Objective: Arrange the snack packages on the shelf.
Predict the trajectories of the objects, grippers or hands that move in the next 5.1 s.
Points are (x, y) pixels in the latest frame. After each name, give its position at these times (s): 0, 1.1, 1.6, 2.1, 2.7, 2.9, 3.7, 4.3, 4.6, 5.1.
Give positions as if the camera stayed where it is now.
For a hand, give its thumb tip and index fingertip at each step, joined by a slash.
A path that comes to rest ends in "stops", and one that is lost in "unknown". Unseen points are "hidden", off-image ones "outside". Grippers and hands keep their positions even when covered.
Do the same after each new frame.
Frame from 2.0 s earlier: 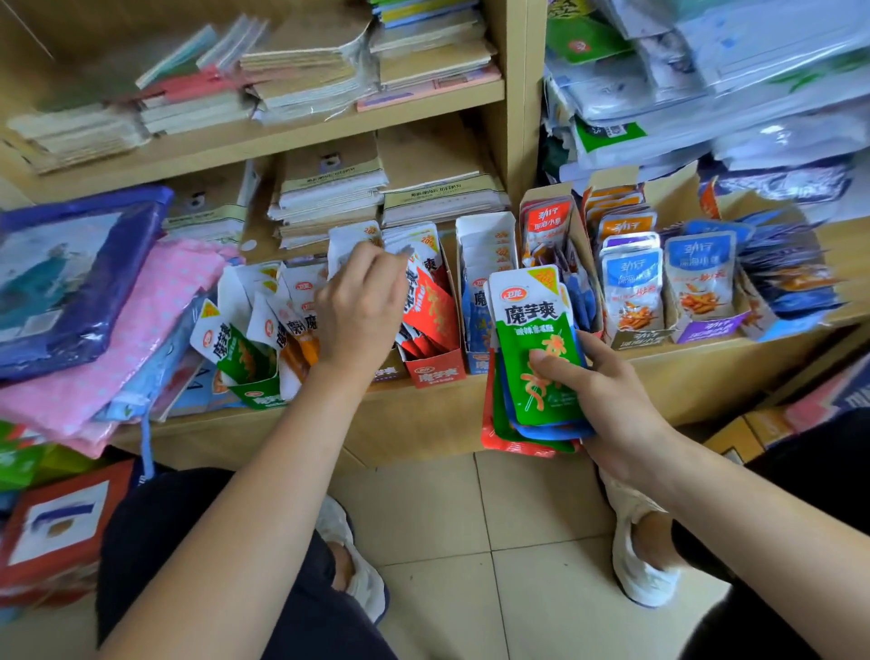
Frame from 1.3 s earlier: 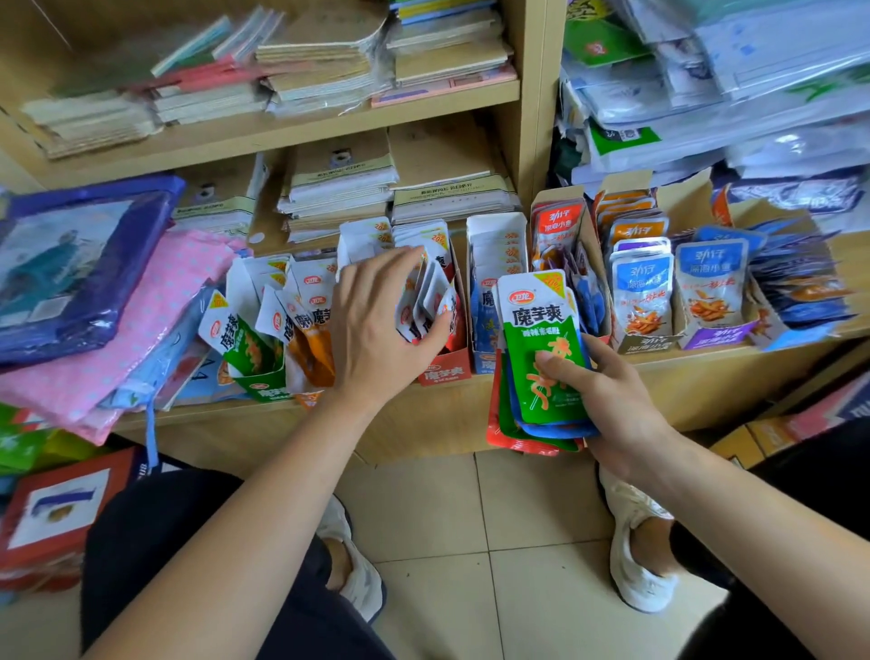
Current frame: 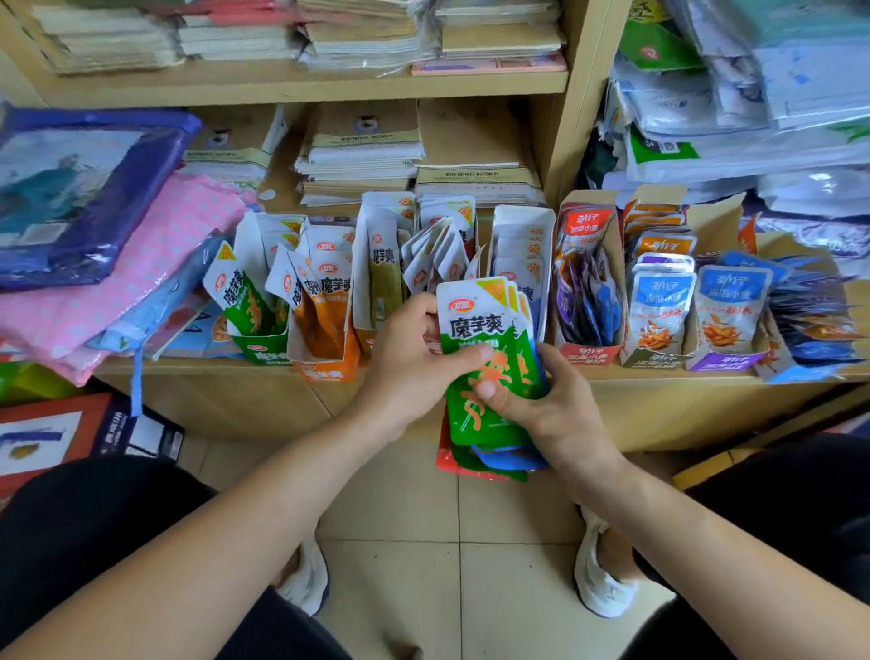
pair of green konjac snack packets: (485, 361) (323, 362) (202, 262) (263, 299) stops
bunch of blue konjac snack packets: (511, 456) (383, 375) (385, 378) (394, 374) (429, 373) (448, 365) (543, 328) (508, 286) (497, 286) (492, 292)
green konjac snack packet: hidden (380, 463) (358, 442) (361, 441) (397, 435) (397, 434) (420, 373) (422, 364) (421, 364) (415, 361)
red konjac snack packet: (451, 456) (339, 466) (337, 453) (341, 444) (361, 379) (366, 367) (365, 348) (367, 340) stops
red konjac snack packet: hidden hidden hidden hidden hidden (397, 298) (402, 282) (405, 274) (405, 273) (398, 272)
left hand: (486, 351)/(460, 317) (312, 357)/(316, 335) (183, 268)/(145, 287) (262, 308)/(231, 300) (397, 391)/(383, 360) (397, 376)/(383, 346) (410, 359)/(393, 321) (413, 349)/(396, 315) stops
right hand: (483, 386)/(497, 354) (376, 375)/(375, 361) (380, 376)/(380, 367) (389, 373)/(392, 356) (413, 368)/(408, 361) (442, 361)/(431, 351) (545, 329)/(539, 316) (514, 289)/(514, 280) (507, 328)/(516, 266) (486, 342)/(507, 302)

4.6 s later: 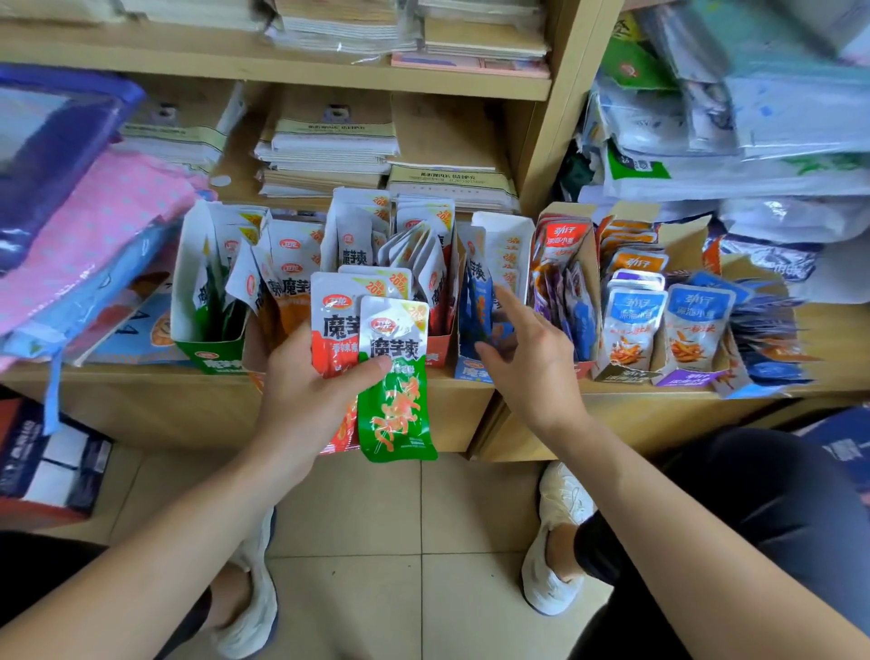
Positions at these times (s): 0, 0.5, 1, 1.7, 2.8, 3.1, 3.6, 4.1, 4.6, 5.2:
green konjac snack packet: (396, 380) (389, 376) (390, 378) (423, 365) (212, 272) (215, 276) (218, 282) (222, 288) stops
red konjac snack packet: (336, 351) (331, 353) (331, 353) (286, 360) (57, 317) (175, 334) (426, 307) (512, 208) (507, 197) (449, 216)
red konjac snack packet: (381, 280) (374, 279) (378, 276) (324, 341) (79, 282) (134, 317) (248, 290) (361, 236) (397, 272) (404, 271)
left hand: (386, 365)/(367, 326) (383, 363)/(366, 323) (378, 359)/(367, 324) (289, 335)/(289, 321) (43, 300)/(26, 285) (181, 328)/(142, 304) (237, 294)/(220, 290) (366, 266)/(350, 270) (408, 296)/(398, 250) (417, 310)/(408, 248)
right hand: (484, 341)/(496, 277) (462, 354)/(485, 313) (474, 348)/(478, 330) (422, 357)/(417, 358) (214, 274)/(214, 260) (173, 350)/(195, 312) (432, 304)/(443, 301) (513, 217)/(525, 223) (489, 227)/(528, 193) (437, 244)/(489, 147)

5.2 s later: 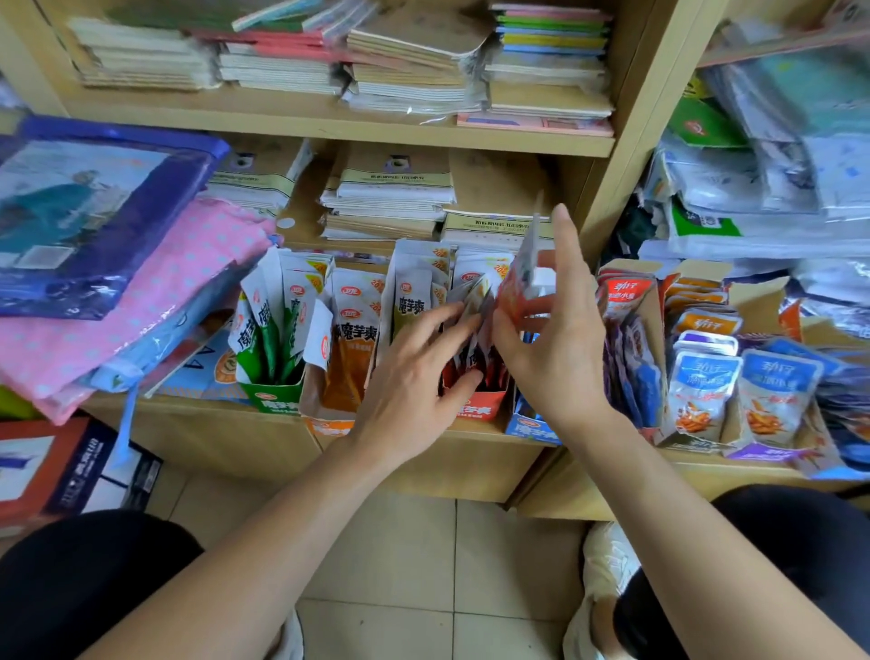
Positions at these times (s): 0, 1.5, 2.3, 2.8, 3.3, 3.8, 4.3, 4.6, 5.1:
bunch of blue konjac snack packets: hidden (540, 363) (556, 371) (542, 381) (539, 397) (536, 411) (532, 412) (542, 393) (546, 361)
red konjac snack packet: (517, 279) (510, 318) hidden hidden hidden hidden hidden hidden hidden
blue and white display box: (533, 415) (533, 415) (533, 415) (575, 341) (570, 349) (578, 358) (572, 362) (567, 357) (559, 348)
left hand: (475, 366)/(470, 305) (546, 325)/(524, 271) (571, 350)/(561, 284) (527, 362)/(525, 335) (518, 369)/(539, 317) (515, 379)/(537, 376) (520, 383)/(536, 370) (536, 353)/(551, 302) (479, 314)/(478, 287)
right hand: (502, 304)/(564, 216) (562, 397)/(562, 374) (556, 353)/(568, 310) (540, 367)/(553, 307) (566, 364)/(568, 360) (587, 399)/(595, 364) (562, 407)/(566, 380) (553, 397)/(549, 322) (560, 320)/(556, 300)

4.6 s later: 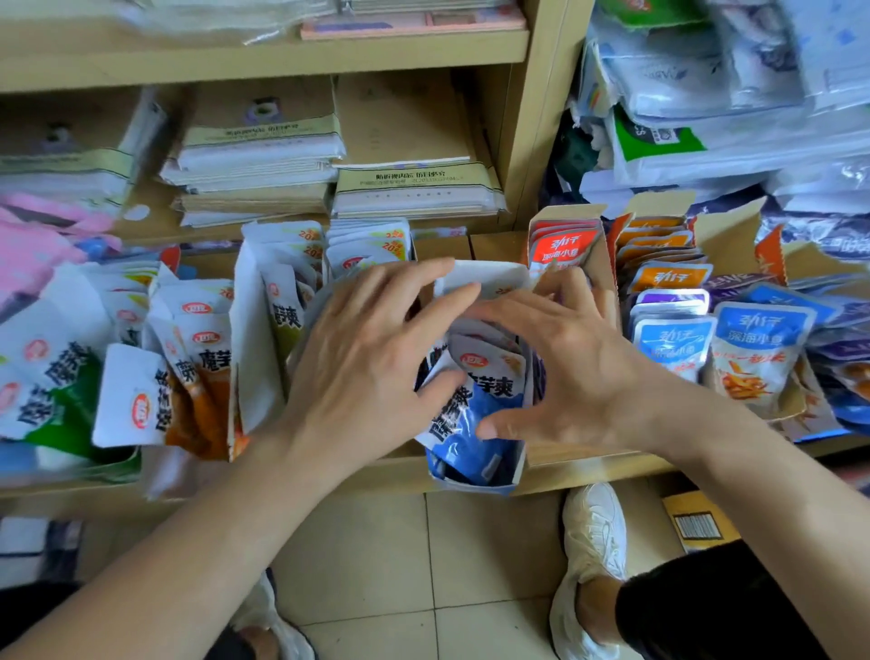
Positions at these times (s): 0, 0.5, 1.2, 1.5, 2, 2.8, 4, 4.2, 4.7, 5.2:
bunch of blue konjac snack packets: (469, 408) (471, 355) hidden hidden hidden hidden hidden hidden hidden hidden
blue and white display box: (478, 381) (484, 345) (473, 327) stops
bunch of red konjac snack packets: hidden (363, 357) (365, 364) (384, 360) (376, 367) (379, 366) (335, 388) (311, 379) (332, 369) (324, 371)
bunch of olive konjac snack packets: (284, 313) hidden hidden hidden hidden hidden (213, 379) (217, 373) (231, 389) (209, 380)
left hand: (451, 361)/(463, 288) (357, 326)/(358, 283) (323, 356)/(333, 332) (369, 355)/(372, 304) (371, 348)/(382, 295) (359, 298)/(340, 234) (263, 397)/(239, 358) (254, 321)/(270, 313) (252, 325)/(267, 356) (197, 302)/(207, 266)
right hand: (477, 424)/(465, 314) (486, 302)/(478, 275) (408, 382)/(399, 324) (436, 377)/(426, 337) (414, 357)/(457, 339) (377, 345)/(391, 325) (387, 355)/(343, 359) (301, 399)/(367, 373) (332, 376)/(331, 346) (322, 367)/(333, 324)

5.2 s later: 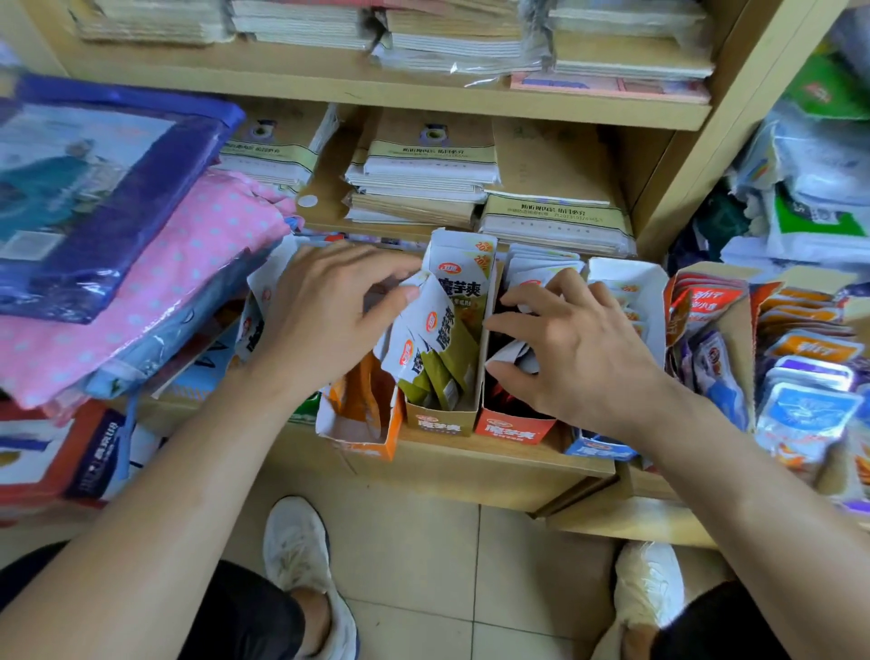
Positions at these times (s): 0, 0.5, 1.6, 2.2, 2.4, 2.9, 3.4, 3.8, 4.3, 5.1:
pair of green konjac snack packets: hidden hidden hidden hidden hidden (253, 332) (259, 331) (257, 336) (255, 341) (270, 350)
bunch of red konjac snack packets: (517, 361) (543, 337) stops
orange display box of snack packets: (364, 395) (344, 373) (355, 376) (328, 402) (354, 390) (359, 381) (354, 398) (364, 387) (379, 392) (372, 394)
green and white display box: (298, 323) (298, 323) (298, 323) (287, 345) (283, 344) (284, 343) (279, 347) (298, 351) (288, 345) (289, 345)
left hand: (414, 284)/(418, 258) (317, 335)/(340, 324) (330, 399)/(332, 360) (294, 338)/(308, 310) (305, 345)/(321, 292) (235, 312)/(225, 252) (245, 319)/(235, 256) (299, 312)/(326, 240) (266, 309)/(275, 306) (230, 296)/(262, 278)
right hand: (494, 359)/(494, 325) (380, 396)/(386, 342) (417, 370)/(418, 321) (269, 459)/(306, 315) (361, 371)/(359, 318) (357, 336)/(355, 287) (321, 359)/(298, 334) (356, 365)/(340, 342) (376, 376)/(352, 346) (354, 378)/(335, 342)

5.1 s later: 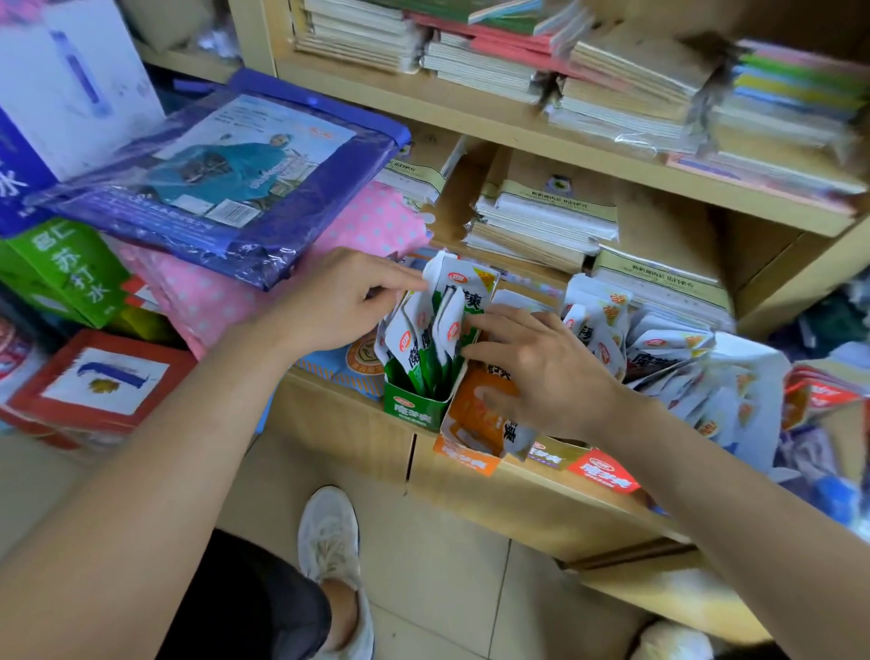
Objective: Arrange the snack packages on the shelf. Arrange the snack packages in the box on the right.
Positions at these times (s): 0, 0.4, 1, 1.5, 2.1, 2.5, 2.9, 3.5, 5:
orange display box of snack packets: (483, 408) (496, 397) (512, 394) (512, 394) (512, 394) (512, 394) hidden hidden hidden
pair of blue fish snack packets: hidden hidden hidden hidden hidden (859, 468) (862, 444) outside hidden
left hand: (393, 292)/(424, 283) (512, 315)/(547, 299) (846, 554)/(869, 532) (845, 529)/(808, 481) outside/(864, 447) outside (866, 407)/outside outside outside
right hand: (482, 390)/(466, 353) (551, 414)/(546, 404) outside outside outside outside outside outside outside

